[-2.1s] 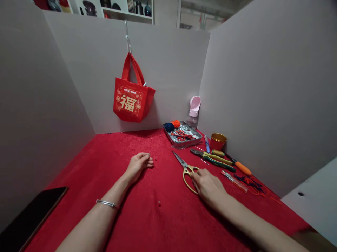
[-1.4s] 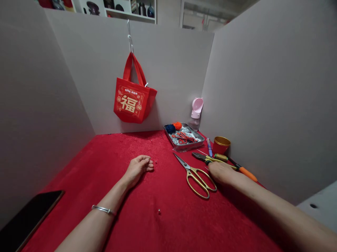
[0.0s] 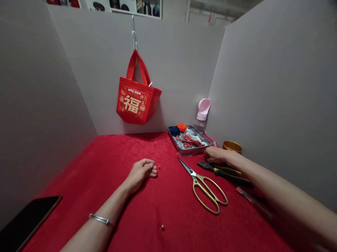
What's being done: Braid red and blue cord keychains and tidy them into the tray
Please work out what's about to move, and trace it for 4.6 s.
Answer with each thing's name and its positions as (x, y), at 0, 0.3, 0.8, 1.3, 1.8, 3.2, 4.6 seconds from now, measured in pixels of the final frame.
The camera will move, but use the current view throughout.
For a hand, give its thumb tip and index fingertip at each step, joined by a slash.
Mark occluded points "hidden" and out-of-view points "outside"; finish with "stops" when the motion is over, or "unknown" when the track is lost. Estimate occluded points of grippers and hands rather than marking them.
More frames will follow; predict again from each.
red and gold cup: (232, 148) (232, 148) (232, 148) (232, 148) (232, 148) (232, 148) (198, 127)
thin metal needle: hidden (191, 125) (200, 125) (198, 129) (194, 140) hidden hidden
right hand: (209, 157)/(209, 158) (196, 129)/(192, 125) (205, 126)/(204, 128) (203, 129)/(200, 128) (197, 140)/(199, 144) unknown

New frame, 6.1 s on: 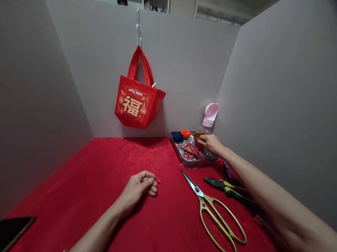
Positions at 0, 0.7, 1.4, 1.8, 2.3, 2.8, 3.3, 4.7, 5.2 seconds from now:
blue pen-shaped tool: (227, 169) (227, 169) (227, 169) (227, 169) (227, 169) (227, 169) (227, 169) (194, 146) (198, 150)
right hand: (198, 140)/(200, 143) (201, 140)/(203, 143) (200, 139)/(202, 142) (196, 136)/(196, 139) (202, 132)/(203, 135) (199, 137)/(200, 140) (221, 133)/(219, 132) (197, 148)/(202, 151) (257, 182)/(258, 187)

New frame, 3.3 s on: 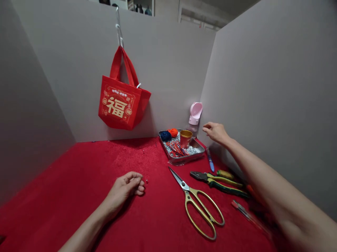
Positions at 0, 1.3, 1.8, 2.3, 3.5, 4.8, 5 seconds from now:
blue pen-shaped tool: (210, 160) (180, 144) (183, 147) stops
gold thread spool: (225, 174) hidden (225, 174) (214, 148) (191, 148) stops
yellow and green pliers: (216, 181) (216, 181) (216, 181) (216, 181) (213, 181) (176, 142) (183, 144)
right hand: (203, 130)/(202, 130) (183, 146)/(188, 148) (234, 172)/(235, 176) (215, 154)/(210, 148) (227, 192)/(216, 178) (175, 145)/(182, 144) (182, 147)/(191, 145)

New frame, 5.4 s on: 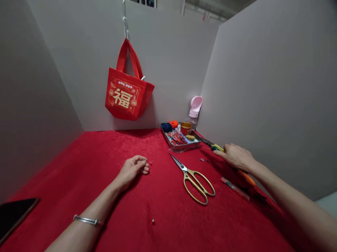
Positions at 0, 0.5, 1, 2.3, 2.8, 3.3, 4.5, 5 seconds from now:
gold-handled scissors: (192, 178) (192, 178) (193, 184) (145, 76) hidden hidden hidden hidden
yellow and green pliers: (213, 146) (213, 156) (216, 161) stops
orange-handled black tool: (246, 178) (246, 178) (246, 178) (246, 178) (246, 178) (246, 178) hidden (184, 134)
right hand: (214, 150)/(224, 155) (210, 159)/(221, 161) (180, 172)/(183, 170) (142, 81)/(144, 82) (142, 84)/(143, 90) unknown

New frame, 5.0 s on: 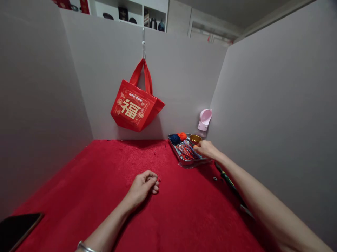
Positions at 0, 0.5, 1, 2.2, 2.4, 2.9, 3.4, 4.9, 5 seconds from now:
orange-handled black tool: (195, 148) (181, 153) stops
red and blue cord bunch: (290, 236) (290, 236) (290, 236) (293, 234) (280, 228) (242, 228) (191, 200) (161, 205) (168, 213)
short red and blue cord piece: hidden hidden hidden hidden hidden outside (211, 238) (186, 205) (185, 203)
left hand: (160, 177)/(158, 179) (159, 177)/(157, 179) (157, 173)/(158, 179) (159, 174)/(160, 180) (160, 175)/(160, 180) (221, 212)/(210, 186) (188, 183)/(187, 182) (166, 174)/(168, 184) (173, 182)/(175, 193)
right hand: (195, 146)/(198, 151) (184, 147)/(186, 151) unknown

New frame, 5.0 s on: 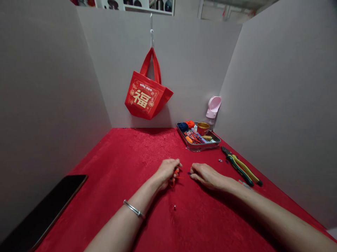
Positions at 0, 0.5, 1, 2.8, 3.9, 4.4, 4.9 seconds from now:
red and blue cord bunch: (175, 176) (175, 175) (172, 172) (173, 167) (171, 168) (173, 166) (173, 164)
short red and blue cord piece: (190, 173) (178, 170) hidden hidden hidden hidden hidden
left hand: (180, 158)/(181, 167) (177, 155)/(182, 165) (176, 158)/(178, 161) (181, 160)/(182, 161) (177, 152)/(179, 162) (179, 153)/(181, 162) (179, 153)/(181, 161)
right hand: (192, 174)/(193, 177) (182, 164)/(181, 170) (222, 158)/(221, 159) (242, 173)/(245, 179) (218, 131)/(217, 133) (212, 137)/(214, 139) (220, 143)/(221, 145)

